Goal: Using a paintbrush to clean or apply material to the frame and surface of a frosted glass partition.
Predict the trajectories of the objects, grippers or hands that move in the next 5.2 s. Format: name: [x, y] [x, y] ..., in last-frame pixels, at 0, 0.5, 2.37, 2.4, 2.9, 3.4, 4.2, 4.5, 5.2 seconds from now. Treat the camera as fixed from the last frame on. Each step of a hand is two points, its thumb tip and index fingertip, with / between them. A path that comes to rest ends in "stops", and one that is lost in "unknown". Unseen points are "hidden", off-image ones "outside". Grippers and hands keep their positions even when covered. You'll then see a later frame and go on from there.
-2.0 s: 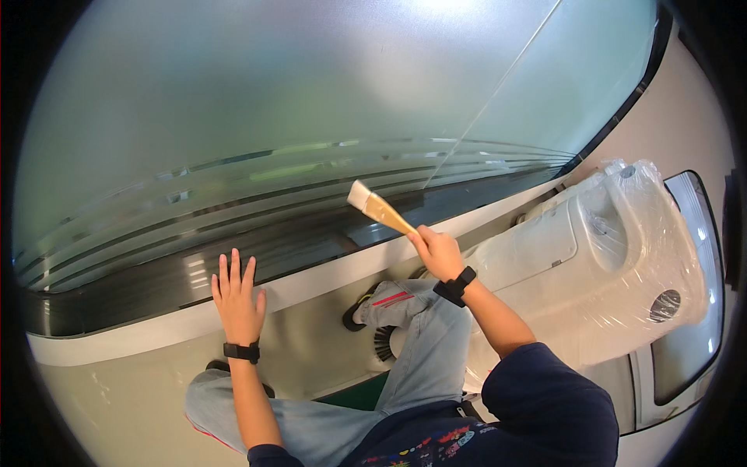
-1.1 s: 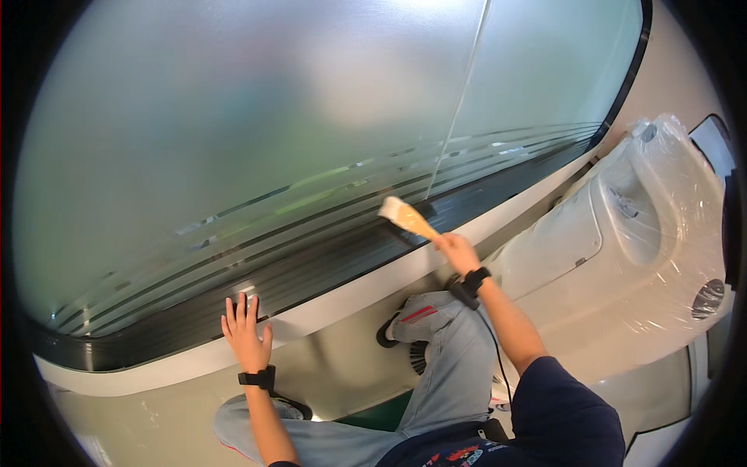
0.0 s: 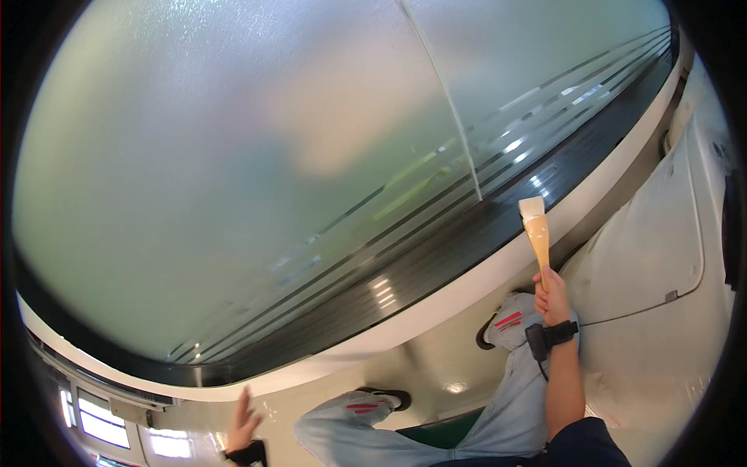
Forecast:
wooden paintbrush with white bristles: [538, 232] [537, 231] [475, 123] [485, 140] [485, 126] [489, 116] [479, 139] [480, 143] [482, 125]
left hand: [259, 420]/[243, 391] [177, 397]/[168, 365] [337, 352]/[322, 333] stops
right hand: [549, 265]/[538, 280] [548, 263]/[537, 276] [528, 154]/[507, 137] [527, 172]/[510, 155] [535, 146]/[512, 129] [540, 143]/[518, 127] [527, 149]/[504, 141] [529, 148]/[503, 140] [533, 131]/[507, 138]

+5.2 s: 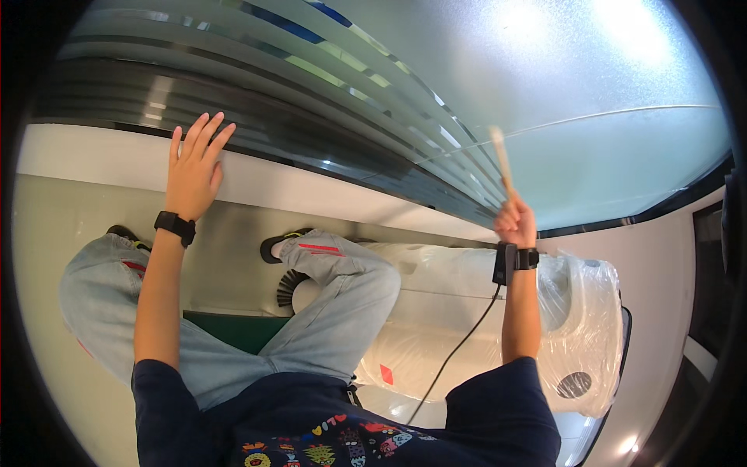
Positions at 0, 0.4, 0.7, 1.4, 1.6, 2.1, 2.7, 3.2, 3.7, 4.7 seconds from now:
wooden paintbrush with white bristles: [503, 162] [479, 165] [499, 160] [497, 160] [506, 156] [525, 152] [507, 156] [486, 161] [477, 162] [558, 130]
right hand: [516, 191]/[504, 178] [505, 193]/[491, 182] [511, 189]/[498, 176] [508, 189]/[496, 175] [516, 185]/[504, 171] [527, 186]/[516, 171] [520, 185]/[508, 170] [498, 189]/[484, 175] [489, 193]/[475, 181] [558, 174]/[547, 155]

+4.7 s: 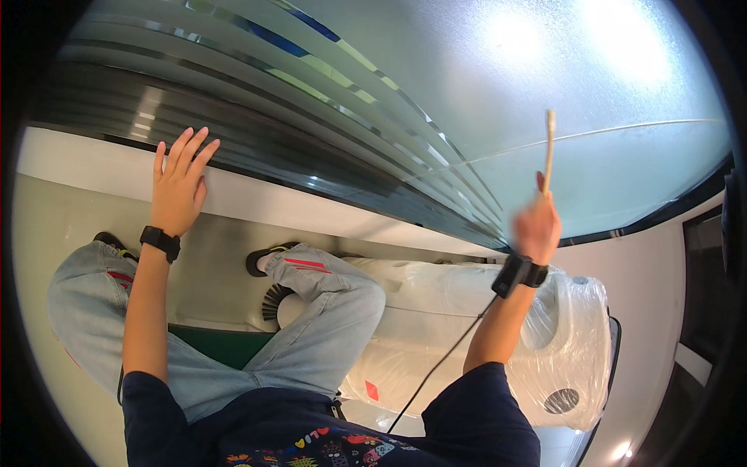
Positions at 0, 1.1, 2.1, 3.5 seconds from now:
wooden paintbrush with white bristles: [549, 149] [352, 240] [356, 238] [328, 240]
left hand: [192, 176]/[214, 140] [189, 175]/[203, 138] [169, 169]/[181, 127] [169, 178]/[183, 128]
right hand: [547, 194]/[537, 175] [350, 274]/[352, 260] [353, 266]/[349, 254] [337, 283]/[327, 262]

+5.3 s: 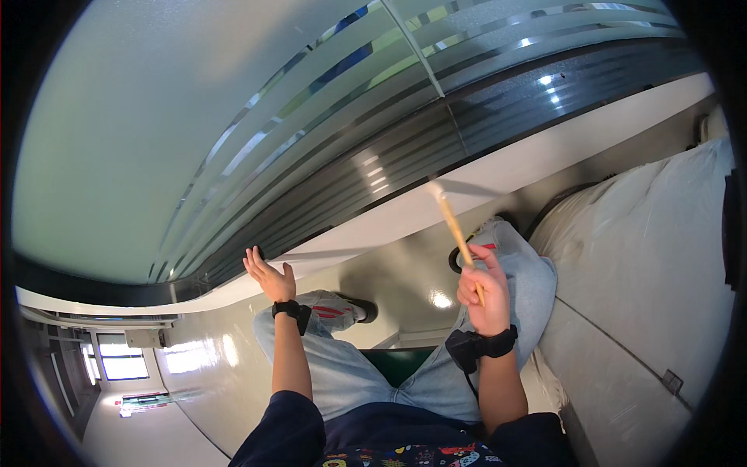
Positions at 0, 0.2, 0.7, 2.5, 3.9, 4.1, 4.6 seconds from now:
wooden paintbrush with white bristles: [452, 221] [503, 211] [427, 239] [422, 242] [452, 228] [460, 222] [477, 216]
right hand: [461, 271]/[464, 248] [494, 259]/[504, 240] [443, 286]/[445, 257] [441, 288]/[442, 257] [469, 272]/[481, 237] [479, 271]/[490, 235] [489, 261]/[494, 231]

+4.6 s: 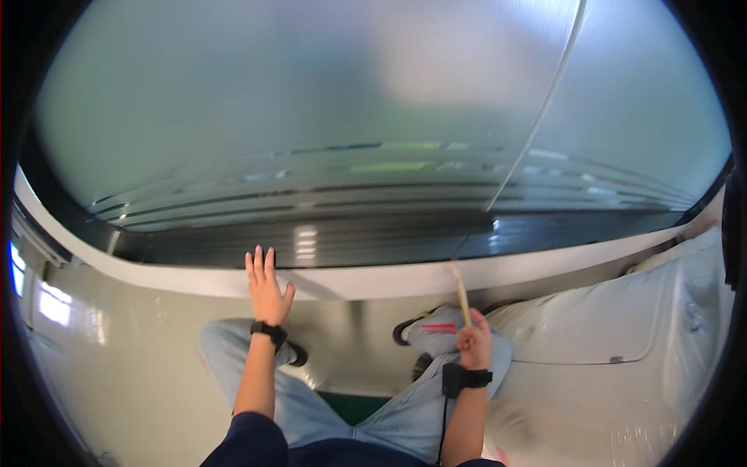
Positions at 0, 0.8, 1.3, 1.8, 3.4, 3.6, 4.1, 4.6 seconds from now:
wooden paintbrush with white bristles: [462, 297] [549, 176] [498, 146] [522, 83] [469, 155] [502, 52] [450, 155] [435, 80]
left hand: [287, 284]/[270, 250] [242, 298]/[240, 283] [269, 292]/[268, 278] [273, 278]/[277, 276] [251, 268]/[249, 276] stops
right hand: [465, 330]/[470, 310] [560, 261]/[573, 217] [512, 223]/[517, 184] [550, 174]/[548, 125] [505, 226]/[500, 185] [534, 157]/[535, 103] [482, 224]/[478, 183] [468, 170]/[467, 124]

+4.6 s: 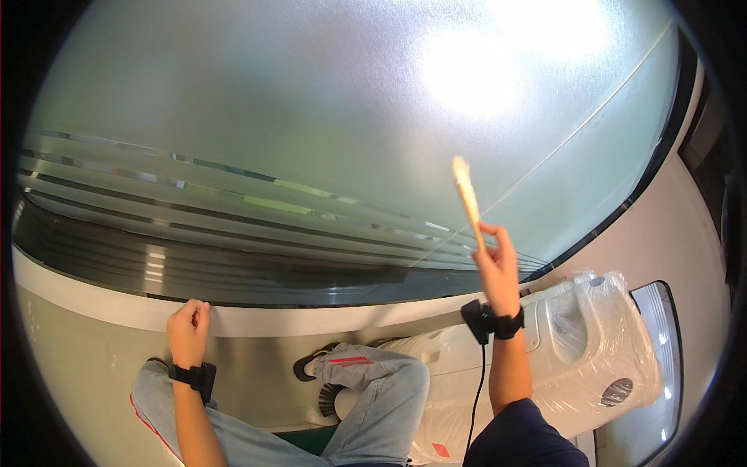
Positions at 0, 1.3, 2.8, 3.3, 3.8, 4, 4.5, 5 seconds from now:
wooden paintbrush with white bristles: [468, 196] [536, 181] [530, 190] [497, 216] [510, 232] [468, 238] [507, 237] [486, 233]
right hand: [476, 251]/[478, 226] [543, 225]/[543, 207] [551, 226]/[542, 211] [525, 248]/[513, 234] [520, 257]/[515, 244] [493, 270]/[483, 254] [516, 261]/[511, 247] [499, 267]/[495, 252]

